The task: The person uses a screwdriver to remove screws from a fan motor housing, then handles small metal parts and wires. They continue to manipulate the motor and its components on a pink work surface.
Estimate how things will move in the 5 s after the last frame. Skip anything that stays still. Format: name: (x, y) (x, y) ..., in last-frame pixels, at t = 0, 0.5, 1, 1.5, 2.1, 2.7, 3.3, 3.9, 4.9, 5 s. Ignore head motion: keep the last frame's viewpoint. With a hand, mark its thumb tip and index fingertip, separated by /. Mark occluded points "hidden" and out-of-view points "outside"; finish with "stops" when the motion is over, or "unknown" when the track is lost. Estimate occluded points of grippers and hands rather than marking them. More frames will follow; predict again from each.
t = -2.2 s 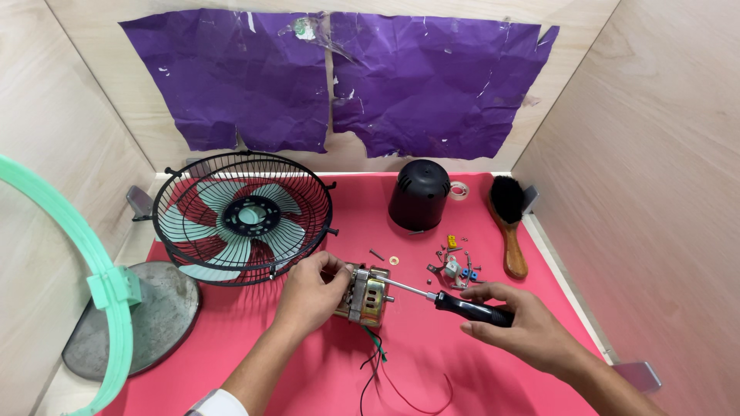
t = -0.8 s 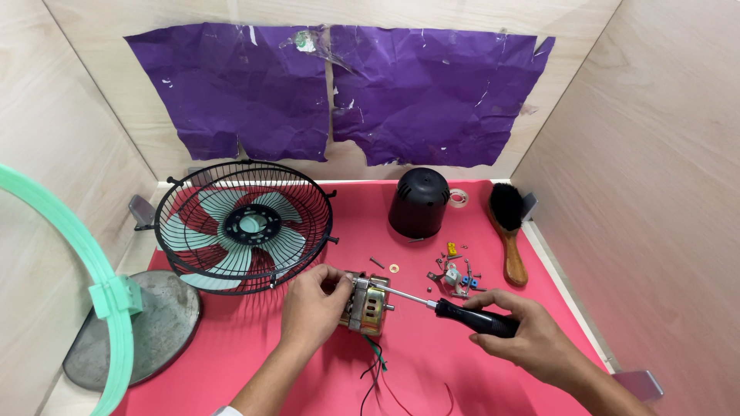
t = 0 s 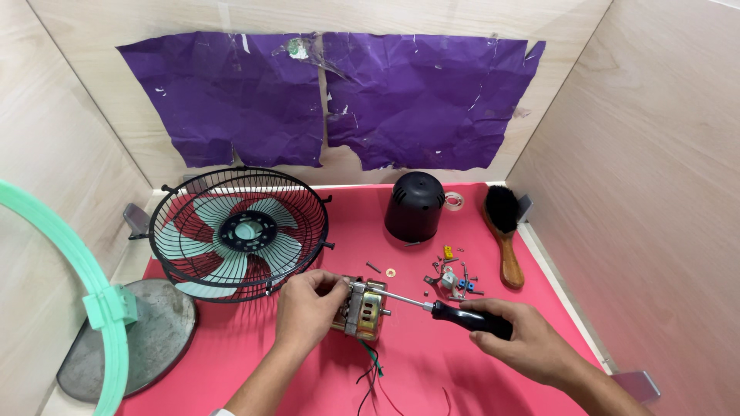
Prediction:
right hand: (476, 339)/(467, 312) (468, 335)/(463, 303) (472, 339)/(465, 304) (465, 341)/(461, 306) (468, 345)/(460, 319) (476, 337)/(462, 321) (476, 338)/(463, 321) (473, 347)/(463, 321) (472, 351)/(457, 325) (474, 353)/(463, 321)

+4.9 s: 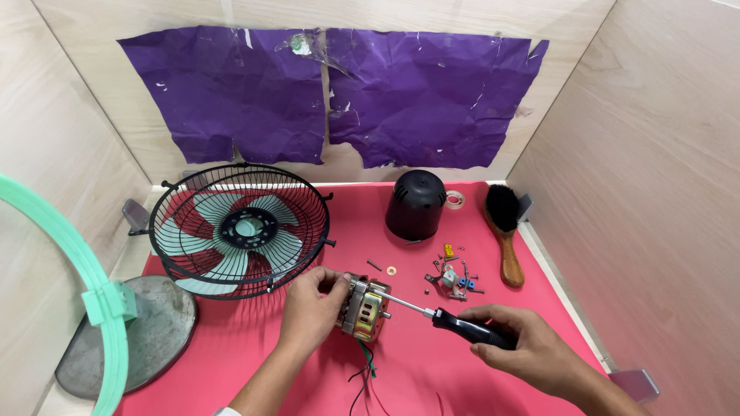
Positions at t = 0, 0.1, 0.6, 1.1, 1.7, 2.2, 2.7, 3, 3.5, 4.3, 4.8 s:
black-handled screwdriver: (457, 326) (457, 324) (456, 324) (454, 326) (456, 324) (454, 324) (458, 326) (466, 331) (484, 335) (461, 304) (418, 325)
metal fan motor with wires: (362, 309) (363, 309) (363, 308) (363, 308) (363, 308) (363, 309) (364, 309) (365, 309) (372, 307) (384, 298) (382, 298)
left hand: (347, 276)/(345, 283) (348, 275)/(345, 282) (347, 274)/(346, 284) (346, 274)/(345, 283) (346, 275)/(344, 285) (346, 275)/(343, 283) (340, 273)/(340, 281) (341, 273)/(340, 277) (360, 266)/(356, 268) (380, 267)/(377, 270) (376, 265)/(377, 260)
right hand: (475, 351)/(460, 325) (476, 353)/(466, 321) (472, 350)/(463, 320) (467, 354)/(466, 323) (466, 345)/(460, 316) (467, 350)/(462, 317) (467, 344)/(458, 321) (474, 348)/(464, 327) (485, 352)/(478, 332) (454, 305)/(456, 301) (422, 297)/(434, 295)

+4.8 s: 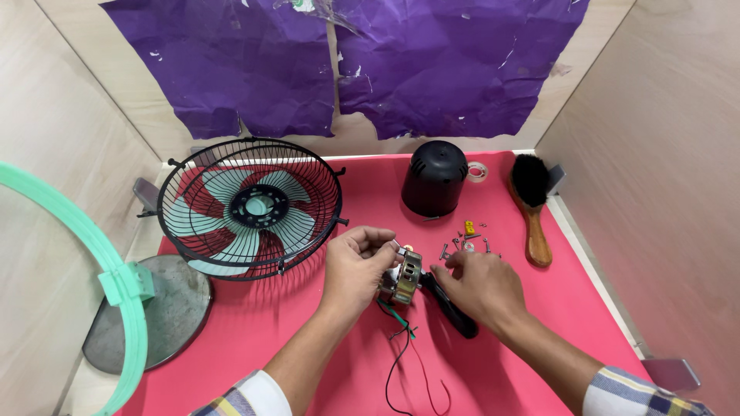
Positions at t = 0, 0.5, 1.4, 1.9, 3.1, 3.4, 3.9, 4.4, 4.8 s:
long metal screw: hidden hidden (413, 252) (415, 256) (425, 256) stops
left hand: (393, 242)/(395, 237) (386, 243)/(394, 239) (399, 242)/(408, 249) (401, 243)/(412, 251) (420, 249)/(423, 254) (420, 254)/(425, 244) (422, 250)/(421, 236) (414, 249)/(411, 238) (411, 247)/(410, 234)
right hand: (442, 274)/(454, 272) (452, 264)/(444, 257) (425, 257)/(421, 247) (426, 263)/(421, 253) (440, 264)/(433, 255) (441, 262)/(434, 258) (440, 259)/(430, 254) (439, 256)/(424, 257) (440, 256)/(424, 257)

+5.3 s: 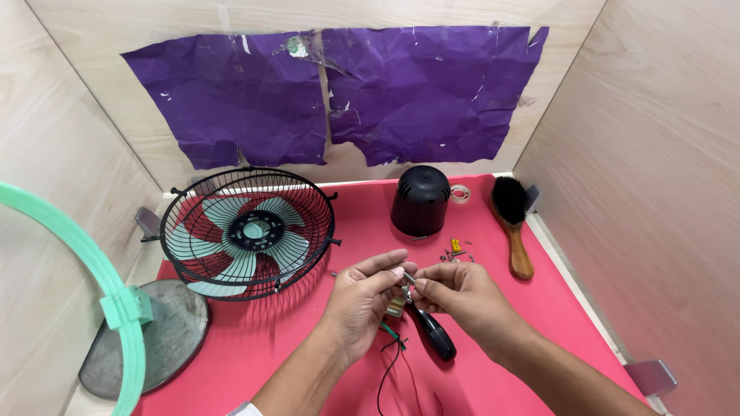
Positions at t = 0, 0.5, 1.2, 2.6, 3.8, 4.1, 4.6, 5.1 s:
long metal screw: (409, 277) (412, 270) (410, 270) (410, 265) (405, 271) (408, 276) (403, 273) (416, 264)
right hand: (420, 281)/(409, 283) (422, 276)/(415, 272) (420, 270)/(407, 272) (423, 269)/(407, 268) (415, 276)/(405, 277) (418, 277)/(407, 275) (418, 281)/(412, 279) (429, 274)/(424, 271)

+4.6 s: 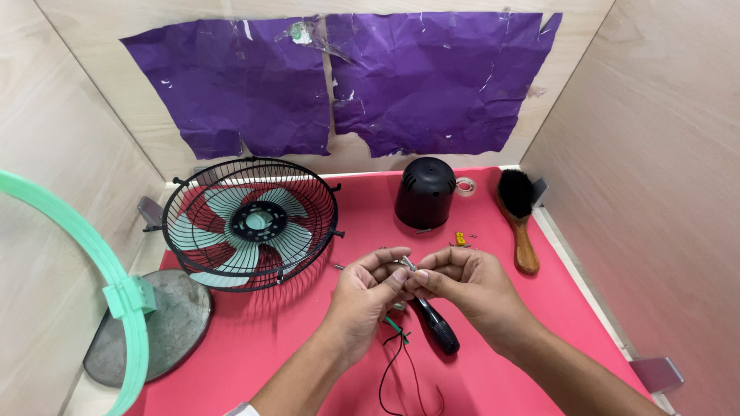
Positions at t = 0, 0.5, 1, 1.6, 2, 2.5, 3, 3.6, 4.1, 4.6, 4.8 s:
metal fan motor with wires: (399, 300) (399, 300) (393, 285) (391, 285) (389, 285) (392, 285) (391, 284) (392, 284) (398, 298) stops
long metal screw: (409, 265) (422, 256) (452, 271) (463, 251) hidden hidden hidden hidden hidden hidden hidden
small metal nut: hidden hidden (439, 286) (439, 286) (439, 286) (439, 286) hidden hidden (413, 255) (413, 265) (413, 263)
left hand: (404, 269)/(409, 254) (394, 271)/(398, 248) (374, 271)/(379, 257) (373, 267)/(378, 260) (372, 267)/(378, 261) (374, 269)/(379, 263) (376, 274)/(381, 266) (379, 273)/(382, 267) (408, 271)/(411, 262) (412, 275)/(413, 268) (409, 269)/(411, 266)
right hand: (424, 273)/(418, 270) (435, 265)/(430, 263) (462, 275)/(461, 272) (470, 256)/(469, 247) (465, 250)/(460, 246) (444, 263)/(446, 255) (437, 288)/(440, 283) (432, 289)/(437, 285) (420, 251)/(418, 244) (423, 264)/(419, 258) (424, 259)/(421, 256)

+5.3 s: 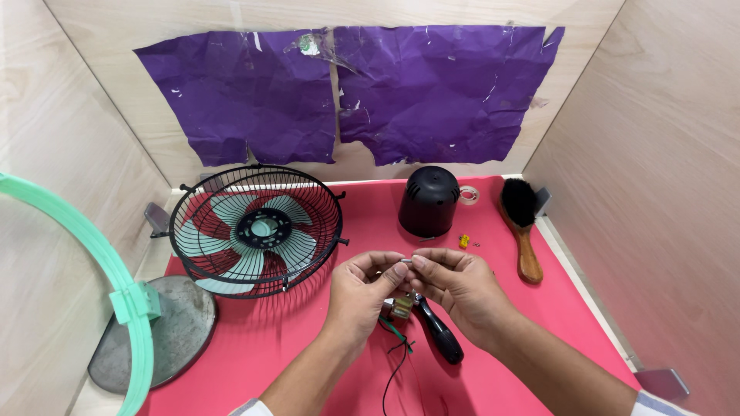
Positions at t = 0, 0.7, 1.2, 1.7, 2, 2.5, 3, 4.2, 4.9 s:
right hand: (424, 260)/(416, 258) (416, 264)/(411, 272) (417, 263)/(418, 270) (415, 265)/(414, 273) (414, 264)/(413, 274) (416, 266)/(420, 272) (420, 268)/(420, 271) (419, 275)/(418, 278) (418, 275)/(417, 280)

